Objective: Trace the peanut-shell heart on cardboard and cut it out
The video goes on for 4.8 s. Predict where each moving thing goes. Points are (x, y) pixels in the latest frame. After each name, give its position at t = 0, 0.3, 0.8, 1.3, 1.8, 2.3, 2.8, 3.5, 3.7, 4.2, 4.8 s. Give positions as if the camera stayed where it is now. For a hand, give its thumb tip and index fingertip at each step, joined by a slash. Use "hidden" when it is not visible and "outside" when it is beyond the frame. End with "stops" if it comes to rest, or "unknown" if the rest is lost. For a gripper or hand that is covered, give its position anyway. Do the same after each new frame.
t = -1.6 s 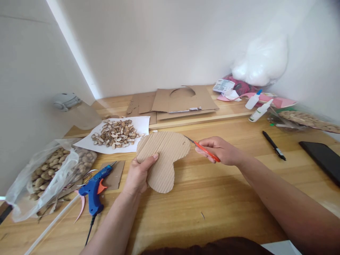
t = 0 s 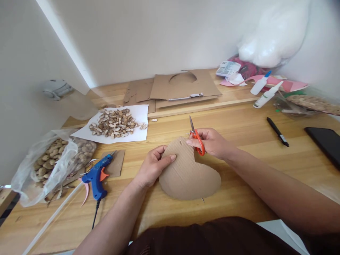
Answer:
heart-shaped cardboard cutout: (186, 172) (181, 168) (181, 167) (180, 166) (180, 167) (179, 166) (179, 166) (179, 165) (180, 161) stops
red-handled scissors: (197, 138) (198, 138) (196, 147) (196, 146) (195, 147) (195, 146) (196, 147) (194, 145) (198, 140) (196, 144) (195, 145)
left hand: (175, 156)/(175, 153) (171, 152)/(169, 151) (167, 149)/(167, 148) (166, 149)/(166, 146) (166, 148)/(166, 147) (167, 148)/(166, 147) (166, 148)/(165, 147) (167, 148)/(165, 147) (166, 147)/(164, 145) stops
right hand: (187, 143)/(194, 145) (187, 139)/(192, 146) (187, 151)/(192, 155) (188, 148)/(194, 155) (187, 149)/(197, 153) (187, 149)/(198, 152) (188, 147)/(200, 152) (187, 147)/(196, 152) (189, 143)/(202, 148) (192, 148)/(207, 150) (192, 148)/(207, 151)

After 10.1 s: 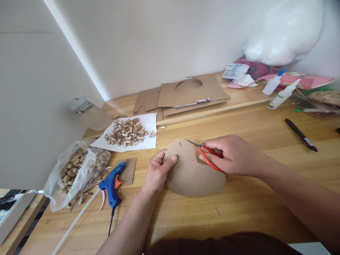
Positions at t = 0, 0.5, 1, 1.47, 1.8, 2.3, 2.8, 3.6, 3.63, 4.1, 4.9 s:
heart-shaped cardboard cutout: (192, 171) (192, 173) (200, 167) (198, 162) (196, 159) (198, 159) (205, 149) (188, 153) (190, 161) (191, 164) (193, 173)
red-handled scissors: (207, 152) (208, 147) (215, 133) (218, 131) (219, 129) (219, 129) (217, 126) (212, 136) (213, 139) (211, 133) (213, 131)
left hand: (176, 158)/(176, 153) (179, 159)/(178, 157) (177, 154)/(180, 160) (175, 154)/(175, 158) (162, 146)/(172, 154) (169, 150)/(173, 156) (179, 162)/(184, 154) (174, 153)/(171, 146) (173, 153)/(170, 145) (180, 161)/(174, 143) (182, 164)/(171, 142)
right hand: (202, 156)/(219, 159) (201, 152)/(213, 154) (201, 136)/(209, 138) (205, 131)/(211, 134) (205, 130)/(211, 132) (205, 130)/(211, 132) (208, 125)/(213, 135) (202, 143)/(208, 142) (202, 146)/(208, 144) (203, 137)/(208, 139) (211, 136)/(216, 139)

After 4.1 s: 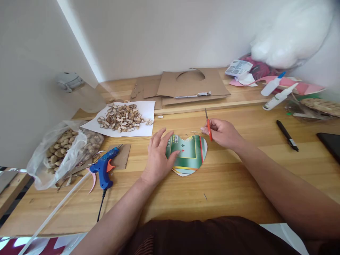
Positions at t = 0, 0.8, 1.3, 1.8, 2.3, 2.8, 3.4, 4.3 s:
heart-shaped cardboard cutout: (186, 154) (187, 162) stops
red-handled scissors: (209, 126) (211, 125) (203, 134) (203, 135) (203, 135) (203, 135) (217, 126) (217, 127)
left hand: (176, 150)/(172, 131) (177, 153)/(168, 131) (177, 153)/(170, 133) (180, 158)/(174, 140) (181, 161)/(184, 147) (187, 165)/(185, 149) (205, 190)/(205, 185) (184, 155)/(183, 152)
right hand: (200, 129)/(205, 132) (208, 129)/(212, 133) (200, 139)/(207, 140) (199, 138)/(207, 142) (198, 139)/(206, 144) (197, 139)/(205, 142) (216, 130)/(222, 134) (221, 122)/(222, 126)

